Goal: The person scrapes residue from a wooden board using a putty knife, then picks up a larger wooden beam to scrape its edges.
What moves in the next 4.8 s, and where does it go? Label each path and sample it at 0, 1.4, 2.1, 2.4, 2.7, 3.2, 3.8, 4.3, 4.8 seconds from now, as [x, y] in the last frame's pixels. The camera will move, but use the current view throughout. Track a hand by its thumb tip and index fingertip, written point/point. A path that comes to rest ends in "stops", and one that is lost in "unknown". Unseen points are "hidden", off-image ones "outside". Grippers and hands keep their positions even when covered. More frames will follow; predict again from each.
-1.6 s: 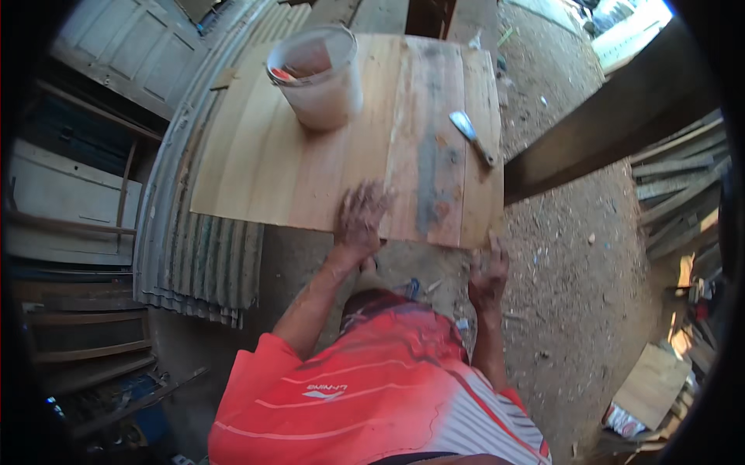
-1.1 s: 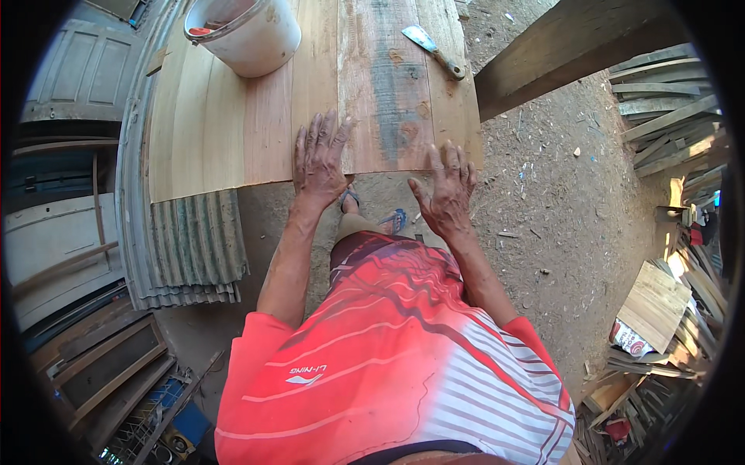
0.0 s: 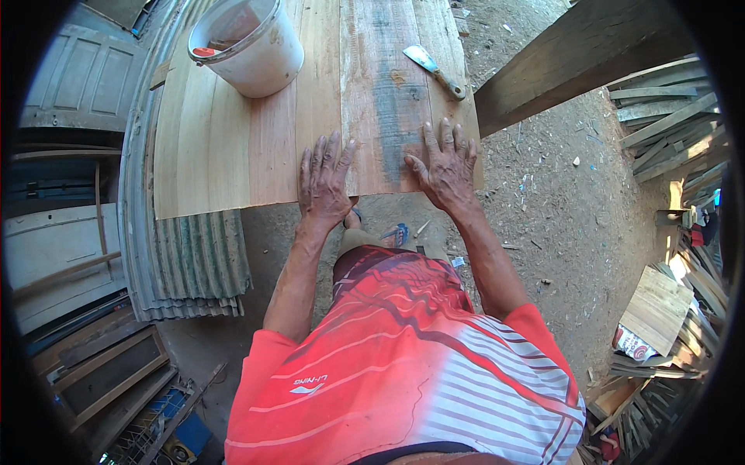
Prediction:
left hand: [355, 187]/[351, 141] [351, 185]/[347, 142] [355, 188]/[347, 143] [359, 192]/[347, 145] [366, 195]/[345, 148] stops
right hand: [408, 159]/[429, 125] [473, 142]/[476, 121] [443, 174]/[452, 145] [445, 175]/[455, 147] [446, 175]/[456, 148] [441, 147]/[452, 116] [448, 146]/[457, 117] [454, 144]/[465, 120] [460, 132]/[474, 104]

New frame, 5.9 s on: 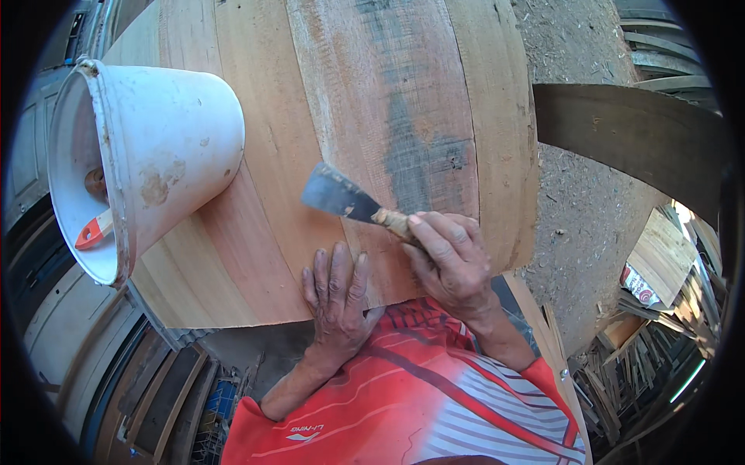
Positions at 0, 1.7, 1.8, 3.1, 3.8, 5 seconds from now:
putty knife with wooden handle: [370, 212] [365, 223] [352, 229] stops
white plastic bucket with tools inside: [142, 166] [142, 166] [142, 166] [170, 165] [155, 175] [155, 175]
left hand: [375, 299]/[363, 257] [310, 289]/[236, 260] [276, 285]/[201, 266] [170, 212]/[87, 243] [437, 119]/[404, 73] [453, 81]/[444, 40]
right hand: [412, 241]/[419, 213] [408, 209]/[401, 169] [403, 200]/[395, 155] [144, 179]/[152, 153] [476, 38]/[476, 28] [466, 43]/[465, 39]

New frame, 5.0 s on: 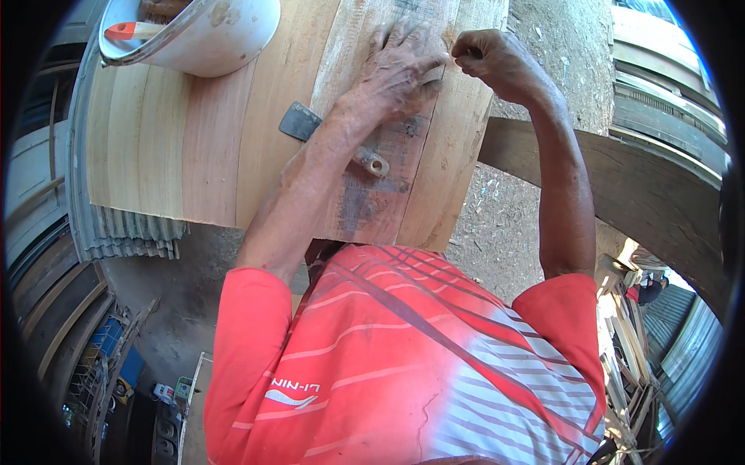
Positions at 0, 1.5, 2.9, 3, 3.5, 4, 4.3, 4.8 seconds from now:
putty knife with wooden handle: [325, 136] [278, 106] [279, 102] [278, 102] [278, 102] [278, 102] [286, 102] [292, 99]
left hand: [435, 84]/[443, 54] [336, 138]/[339, 117] [332, 137]/[337, 116] unknown
right hand: [457, 59]/[458, 57] [451, 117]/[450, 110] [448, 134]/[445, 123] [449, 132]/[445, 122] [449, 123]/[447, 114] [452, 122]/[449, 110] [448, 145]/[444, 129] [401, 152]/[418, 117]

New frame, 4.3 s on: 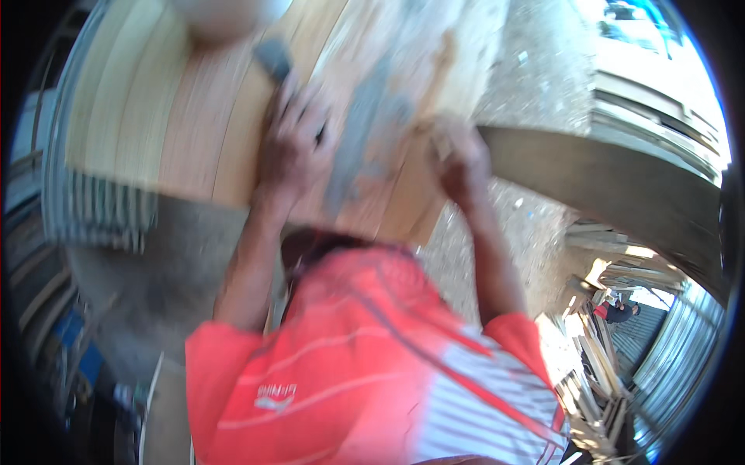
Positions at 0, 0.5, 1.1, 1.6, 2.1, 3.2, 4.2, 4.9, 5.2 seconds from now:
putty knife with wooden handle: [282, 72] [289, 71] [317, 91] [443, 152] [421, 138] [439, 129] [425, 149] [423, 166] [431, 129]
left hand: [323, 118]/[328, 98] [319, 123]/[313, 93] [326, 161]/[301, 96] [318, 157]/[321, 119] [381, 158]/[395, 110] [387, 145]/[410, 113] [385, 145]/[408, 113] [386, 144]/[408, 114] [380, 149]/[403, 120]
right hand: [435, 136]/[432, 119] [389, 138]/[408, 105] [319, 122]/[323, 84] [437, 181]/[447, 146] [409, 157]/[425, 135] [426, 156]/[439, 136] [415, 172]/[426, 153] [422, 192]/[427, 165] [434, 164]/[432, 136]

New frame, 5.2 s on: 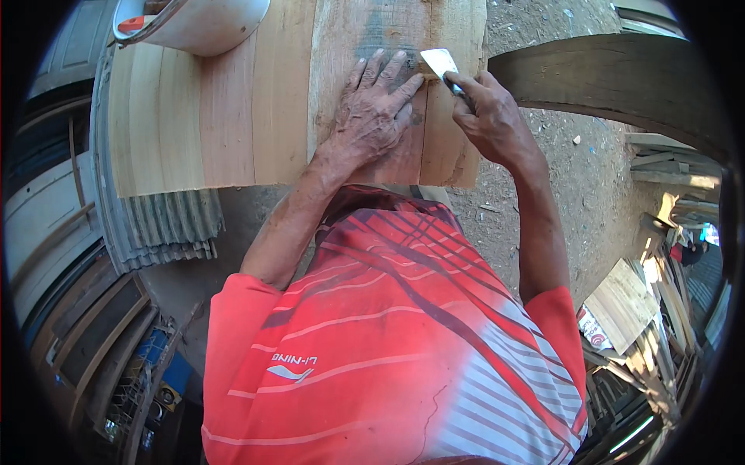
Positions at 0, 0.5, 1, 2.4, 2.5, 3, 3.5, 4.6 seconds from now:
putty knife with wooden handle: [447, 76] [447, 106] [461, 105] [443, 96] [444, 109] [478, 113] [458, 98] [437, 110]
left hand: [405, 107]/[418, 74] [386, 108]/[383, 76] stops
right hand: [460, 108]/[451, 82] [470, 138]/[449, 109] [482, 128]/[461, 103] [459, 125]/[445, 99] [460, 129]/[445, 105] [498, 133]/[481, 112] [488, 116]/[466, 100] [451, 133]/[442, 117]

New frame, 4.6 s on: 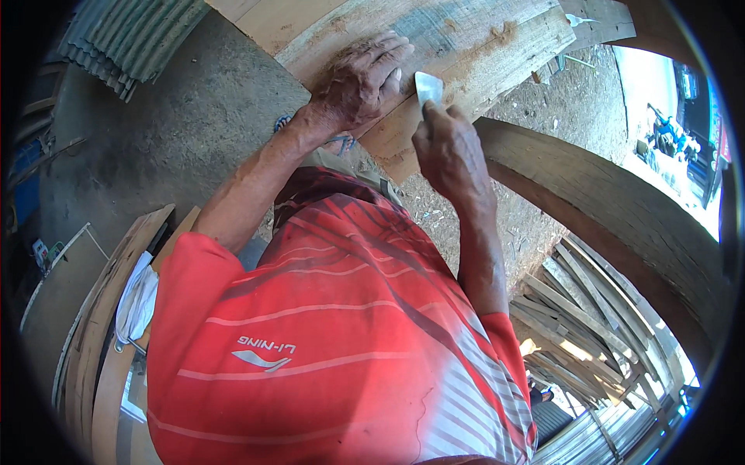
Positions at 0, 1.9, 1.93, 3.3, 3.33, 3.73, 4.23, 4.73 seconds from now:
putty knife with wooden handle: [431, 101] [431, 128] [432, 129] [438, 121] [436, 121] [431, 104] [419, 134] [419, 134]
left hand: [391, 71]/[409, 47] [386, 94]/[402, 78] [386, 95]/[402, 79] [382, 99]/[405, 76] [384, 101]/[407, 78] [389, 95]/[410, 71] [392, 108]/[406, 88] [386, 114]/[403, 97]
right hand: [426, 125]/[428, 111] [444, 154]/[431, 126] [444, 157]/[431, 128] [432, 140]/[435, 123] [431, 139]/[435, 122] [427, 123]/[430, 114] [414, 159]/[418, 143] [434, 168]/[425, 137]

